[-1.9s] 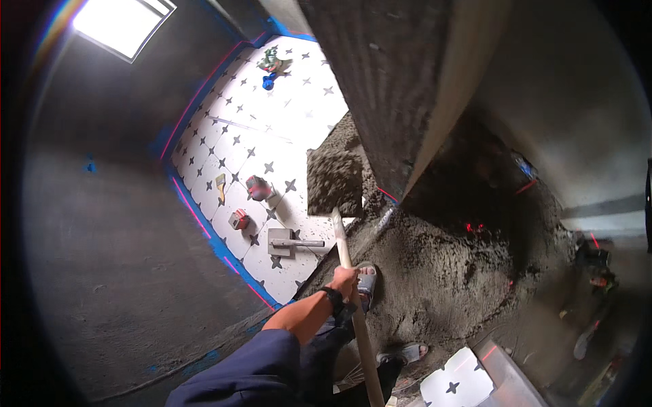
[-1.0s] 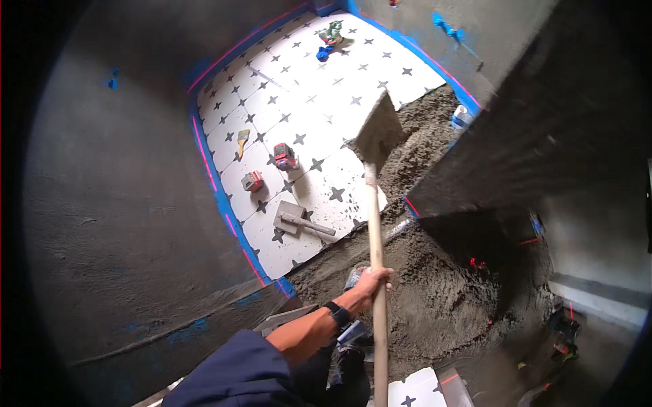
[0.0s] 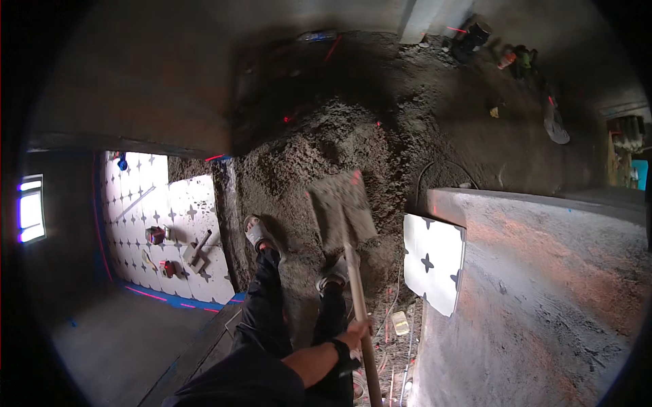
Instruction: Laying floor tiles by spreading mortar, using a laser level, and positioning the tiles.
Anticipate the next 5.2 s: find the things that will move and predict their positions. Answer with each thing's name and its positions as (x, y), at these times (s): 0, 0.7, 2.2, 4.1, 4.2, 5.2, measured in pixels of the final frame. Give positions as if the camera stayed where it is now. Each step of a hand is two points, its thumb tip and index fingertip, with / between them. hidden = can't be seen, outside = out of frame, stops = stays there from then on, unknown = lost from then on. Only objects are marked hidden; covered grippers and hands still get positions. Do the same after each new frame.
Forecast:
long wooden-handled shovel: (357, 290) (366, 233) (345, 229) (200, 207) (196, 202) (188, 212)
left hand: (374, 319)/(370, 328) (378, 254)/(373, 259) (356, 237)/(354, 243) (213, 212)/(215, 217) (211, 208)/(212, 213) (203, 217)/(204, 220)
right hand: outside outside outside (367, 396)/(377, 381) (356, 390)/(368, 374) (356, 393)/(367, 380)

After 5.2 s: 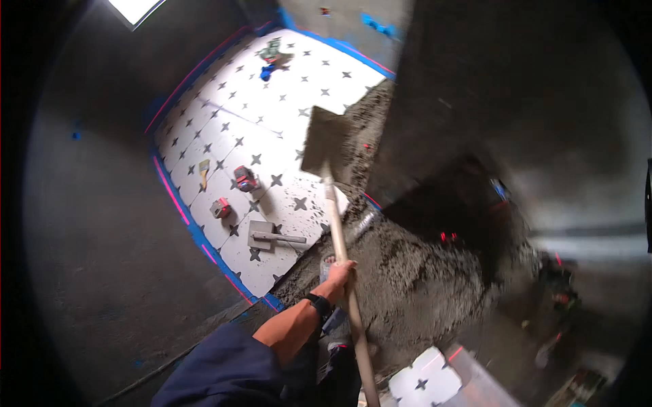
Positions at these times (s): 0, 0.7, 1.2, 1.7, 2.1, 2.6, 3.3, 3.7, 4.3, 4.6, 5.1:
long wooden-handled shovel: (339, 242) (372, 365) (389, 326) (378, 345) (361, 333) (331, 266) (362, 203) (344, 228) (356, 342) (378, 360) (389, 340)
left hand: (354, 265)/(352, 267) (374, 395)/(369, 398) (387, 342)/(383, 345) (380, 371)/(376, 374) (373, 366)/(370, 370) (347, 296)/(345, 299) (380, 236)/(375, 238) (364, 258)/(362, 264) (366, 371)/(363, 374) (376, 386)/(370, 390) (385, 365)/(381, 368)

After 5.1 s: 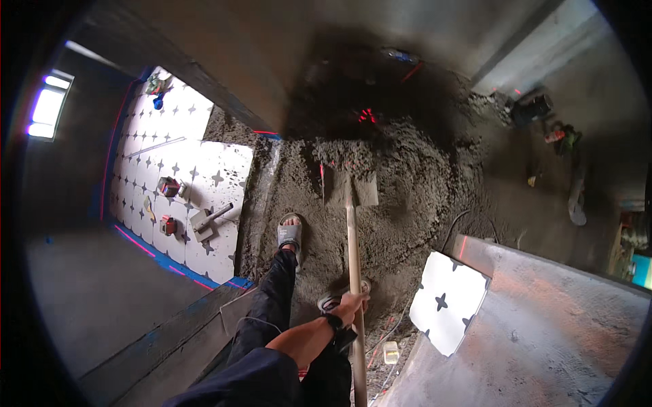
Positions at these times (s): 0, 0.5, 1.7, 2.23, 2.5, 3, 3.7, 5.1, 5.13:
long wooden-handled shovel: (354, 263) (323, 264) (268, 180) (276, 261) (340, 292) (452, 275) (505, 292) (514, 245) (514, 245)
left hand: (369, 296)/(365, 301) (340, 295)/(339, 302) (238, 178)/(238, 183) (286, 273)/(286, 278) (368, 316)/(363, 324) (264, 298)/(268, 299) (229, 291)/(232, 293) (349, 157)/(341, 147) (352, 161)/(345, 151)
right hand: outside outside (368, 404)/(378, 400) outside outside outside/(566, 398) (576, 386)/(594, 359) (260, 375)/(259, 375) (249, 367)/(248, 367)

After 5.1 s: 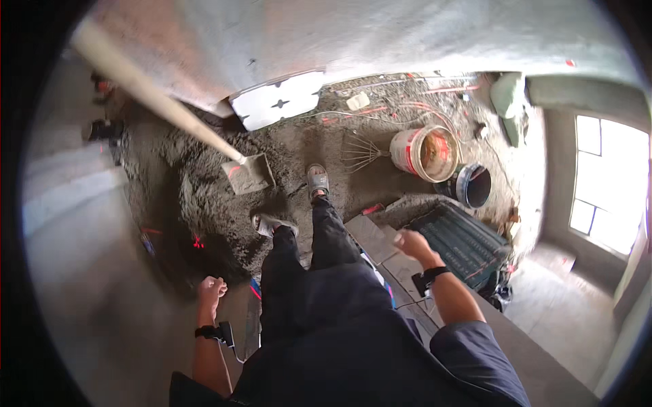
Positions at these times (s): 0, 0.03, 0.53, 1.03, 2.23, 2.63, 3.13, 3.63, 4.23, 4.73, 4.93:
red-handled trowel: (381, 207) (381, 207) (381, 207) (383, 211) (398, 247) (291, 303) (248, 303) (256, 311) (281, 316) (283, 316) (286, 312)
right hand: (394, 244)/(399, 240) (392, 251)/(397, 248) (367, 220)/(371, 219) (363, 212)/(367, 212) (380, 246)/(376, 250) (276, 290)/(266, 287) (241, 288)/(232, 286) (251, 296)/(243, 294) (276, 302)/(271, 303) stops

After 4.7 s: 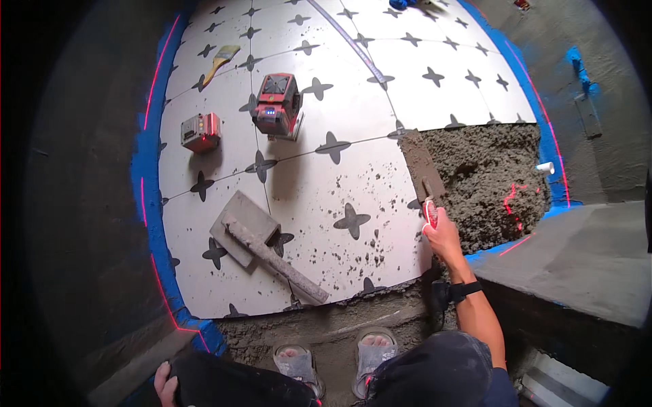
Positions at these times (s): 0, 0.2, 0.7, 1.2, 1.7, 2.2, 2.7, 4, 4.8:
red-handled trowel: (426, 183) (415, 193) (397, 234) (359, 201) (378, 266) (416, 277) (390, 299) hidden hidden
left hand: outside/(173, 375) (190, 402)/(171, 367) (196, 403)/(175, 365) (200, 403)/(180, 370) (196, 392)/(177, 354) (195, 383)/(174, 344) (197, 380)/(186, 343) unknown
right hand: (427, 225)/(434, 218) (425, 235)/(432, 225) (415, 287)/(419, 279) (389, 241)/(394, 231) (399, 308)/(403, 295) (399, 311)/(403, 309) (399, 343)/(405, 332) unknown

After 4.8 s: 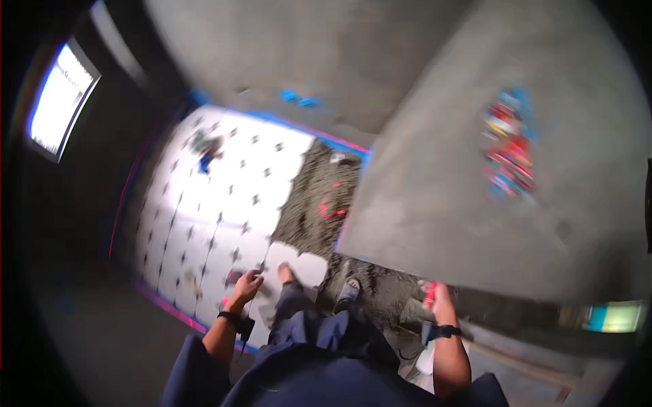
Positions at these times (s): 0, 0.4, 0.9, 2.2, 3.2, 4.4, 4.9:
red-handled trowel: (420, 305) (366, 379) (346, 374) (380, 360) (389, 336) (333, 288) (331, 259)
wire rake head: hidden (370, 382) (370, 382) (375, 352) (385, 315) (385, 315) hidden
left hand: (258, 285)/(256, 280) (272, 255)/(272, 250) (243, 253)/(245, 246) (336, 299)/(327, 296) (311, 321)/(308, 317) (251, 272)/(248, 266) (168, 106)/(179, 100)
right hand: (436, 279)/(433, 281) (346, 385)/(349, 384) (345, 378)/(348, 375) (375, 370)/(374, 365) (377, 352)/(381, 348) (347, 311)/(352, 311) (336, 294)/(342, 292)

